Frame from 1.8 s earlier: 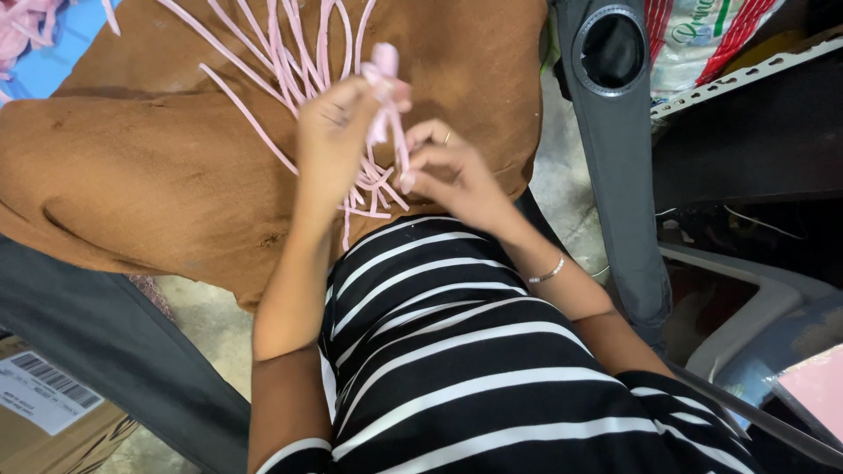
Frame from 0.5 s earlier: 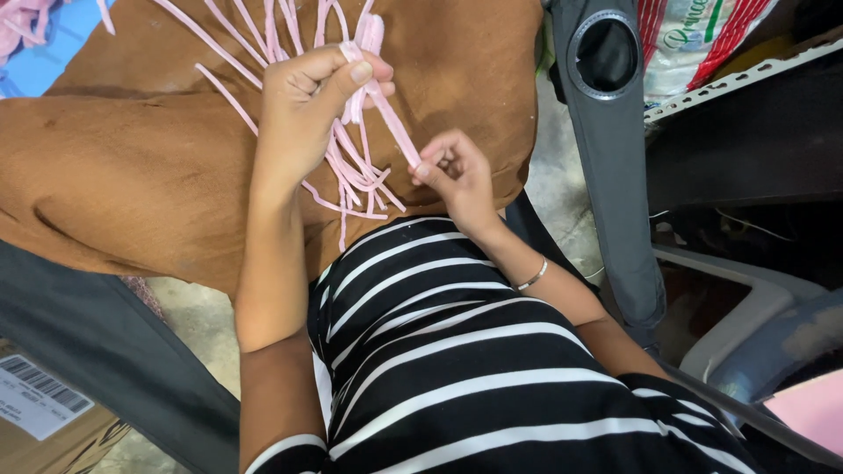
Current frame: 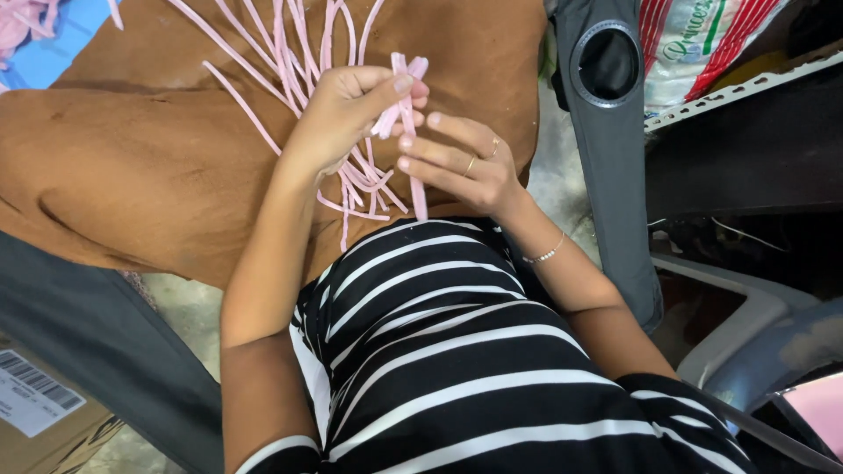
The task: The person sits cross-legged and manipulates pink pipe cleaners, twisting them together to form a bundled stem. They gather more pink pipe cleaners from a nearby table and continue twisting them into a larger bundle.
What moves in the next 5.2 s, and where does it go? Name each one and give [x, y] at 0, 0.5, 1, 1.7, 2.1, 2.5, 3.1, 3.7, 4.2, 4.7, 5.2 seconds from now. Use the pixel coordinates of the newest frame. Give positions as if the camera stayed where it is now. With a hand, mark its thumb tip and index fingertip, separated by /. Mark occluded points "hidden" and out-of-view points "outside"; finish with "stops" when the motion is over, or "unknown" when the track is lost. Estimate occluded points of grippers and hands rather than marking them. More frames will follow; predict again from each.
bundle of folded pink pipe cleaners: [400, 97] [404, 82] [414, 89] [398, 92] [413, 105] [412, 153] [403, 123] [368, 107] [403, 98] [400, 108] [398, 118]
pink pipe cleaner: [411, 142] [422, 108] [421, 104] [408, 109] [413, 111] [422, 135] [414, 132] [436, 54] hidden hidden hidden
left hand: [408, 81]/[425, 90] [413, 90]/[426, 84] [414, 100]/[435, 94] [395, 87]/[415, 91] [413, 119]/[414, 117] [420, 134]/[410, 159] [415, 149]/[409, 137] [385, 119]/[385, 95] [409, 114]/[421, 93] [414, 126]/[407, 88] [410, 129]/[409, 94]
right hand: [417, 154]/[405, 158] [424, 123]/[418, 127] [419, 117]/[417, 139] [412, 133]/[416, 120] [426, 112]/[414, 105] [431, 112]/[436, 122] [434, 94]/[439, 113] [465, 74]/[465, 77] [425, 117]/[424, 123] [420, 134]/[415, 144] [413, 147]/[414, 155]

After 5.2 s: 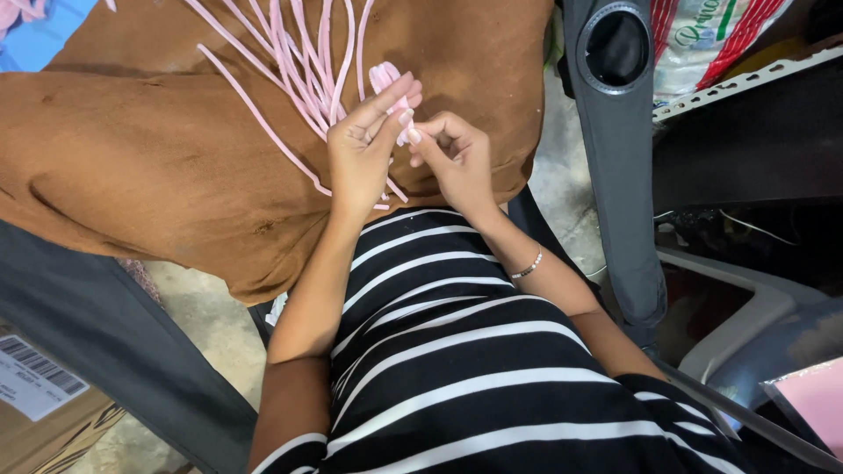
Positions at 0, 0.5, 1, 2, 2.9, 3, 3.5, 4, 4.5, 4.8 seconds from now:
bundle of folded pink pipe cleaners: [395, 103] [277, 97] [351, 184] [227, 44] [265, 41] [286, 46] [400, 99] [407, 100] [421, 101] [382, 65]
pink pipe cleaner: [344, 76] [344, 76] [359, 105] [367, 112] [350, 114] [358, 131] [424, 214] [427, 206] [436, 189] [412, 117]
left hand: [408, 114]/[406, 78] [291, 102]/[288, 80] [353, 161]/[363, 179] [227, 26]/[241, 20] [236, 9]/outside [277, 19]/[299, 14] [415, 115]/[422, 128] [417, 120]/[414, 144] [432, 127]/[438, 129] [384, 68]/[409, 70]
right hand: [411, 134]/[412, 142] [389, 166]/[376, 162] [407, 175]/[405, 182] [458, 222]/[449, 220] [489, 212]/[483, 220] [479, 211]/[476, 206] [418, 107]/[415, 65] [416, 109]/[416, 104] [416, 111]/[427, 111] [437, 134]/[419, 139]

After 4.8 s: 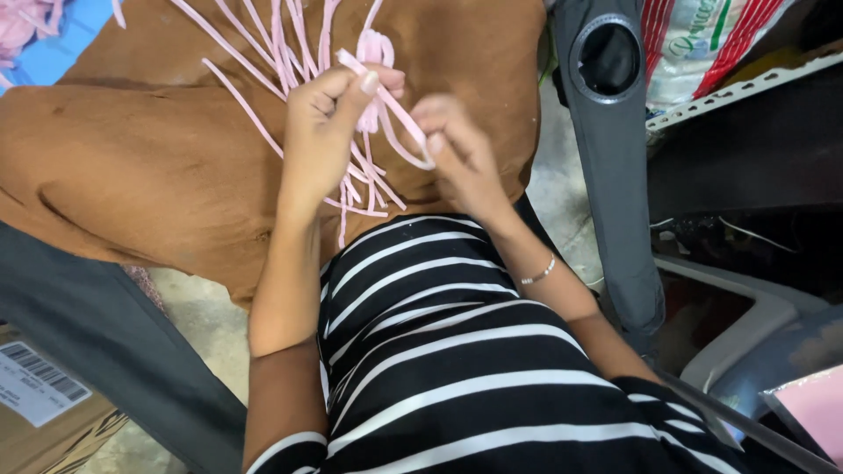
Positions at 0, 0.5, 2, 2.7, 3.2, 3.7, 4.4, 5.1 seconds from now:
bundle of folded pink pipe cleaners: [374, 72] [362, 86] [348, 102] [350, 81] [366, 102] [371, 121] [393, 128] [428, 166]
pink pipe cleaner: [402, 121] [390, 124] [386, 147] [370, 104] [388, 116] [437, 128] [445, 141] [432, 144]
left hand: [376, 76]/[401, 77] [361, 79]/[386, 101] [338, 115]/[365, 131] [360, 94]/[376, 79] [384, 115]/[388, 123] [391, 136]/[402, 124] [402, 145]/[416, 143] [429, 176]/[453, 183]
right hand: [428, 138]/[412, 144] [423, 158]/[420, 152] [428, 155]/[430, 155] [374, 141]/[382, 128] [402, 133]/[413, 123] [454, 139]/[457, 127] [461, 143]/[457, 136] [442, 133]/[409, 133]

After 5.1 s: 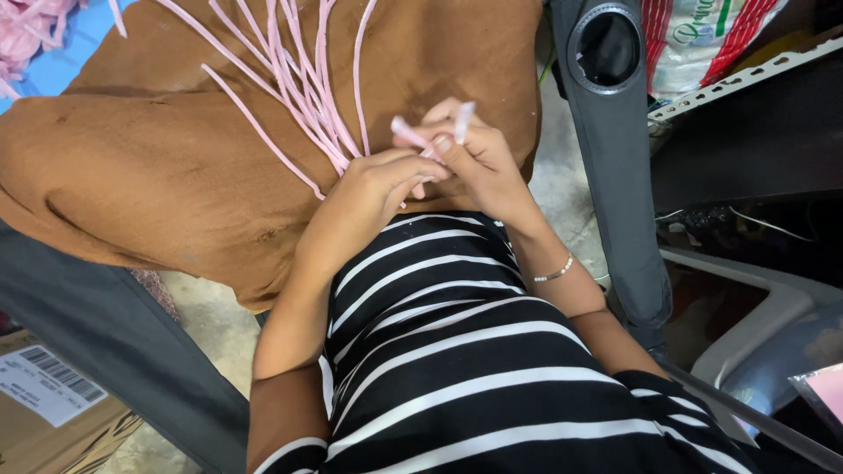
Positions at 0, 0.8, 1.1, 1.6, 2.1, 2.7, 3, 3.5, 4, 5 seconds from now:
bundle of folded pink pipe cleaners: [424, 165] [440, 161] [444, 166] [408, 148] [416, 155] [440, 182] [445, 182] [458, 184] [400, 147] [415, 149]
pink pipe cleaner: [428, 142] [485, 91] [470, 102] [404, 51] [425, 61] [449, 85] [462, 88] [475, 121] [416, 91] [419, 75]
left hand: [425, 174]/[450, 180] [435, 171]/[460, 166] [440, 178]/[463, 169] [414, 157]/[431, 144] [418, 161]/[435, 149] [439, 184]/[455, 176] [446, 185]/[462, 178] [457, 187]/[475, 180] [401, 144]/[420, 141] [417, 158]/[438, 158]
right hand: [438, 130]/[405, 132] outside/[529, 19] outside/[480, 18] [473, 43]/outside [412, 93]/[388, 94] [440, 56]/[427, 84] [465, 44]/[450, 67] [494, 7]/[487, 48] [399, 115]/[385, 107] [419, 117]/[416, 128]

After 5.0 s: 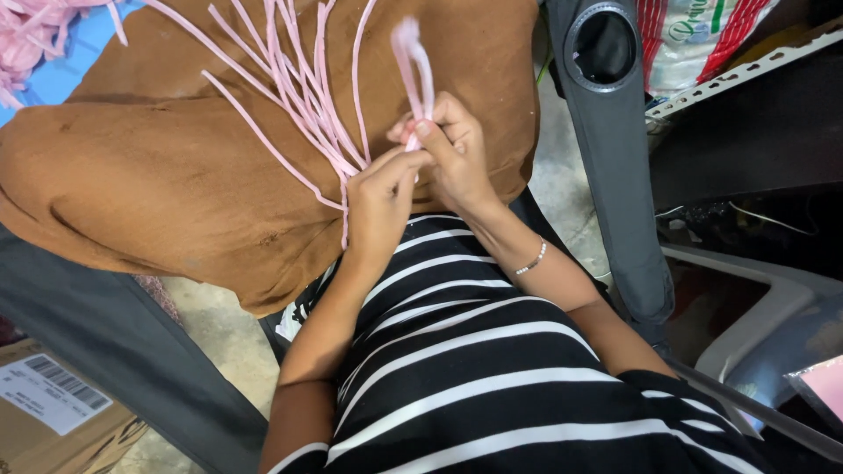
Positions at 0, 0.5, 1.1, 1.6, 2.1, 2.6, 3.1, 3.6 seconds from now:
bundle of folded pink pipe cleaners: [414, 151] [413, 164] [427, 171] [419, 159] [422, 171] [411, 152] [344, 127] [348, 150]
pink pipe cleaner: [416, 79] [405, 72] [452, 76] [454, 125] [445, 103] [461, 93] [447, 97] [455, 193]
left hand: [416, 160]/[437, 161] [420, 171]/[436, 161] [434, 175]/[445, 163] [420, 167]/[441, 159] [424, 162]/[419, 137] [422, 145]/[433, 156] [377, 128]/[381, 112] [408, 156]/[407, 170]
right hand: [417, 120]/[415, 132] [408, 117]/[395, 122] [427, 136]/[423, 129] [416, 136]/[429, 140] [415, 143]/[425, 145] [418, 130]/[426, 139] [616, 52]/[599, 57] [429, 183]/[424, 189]

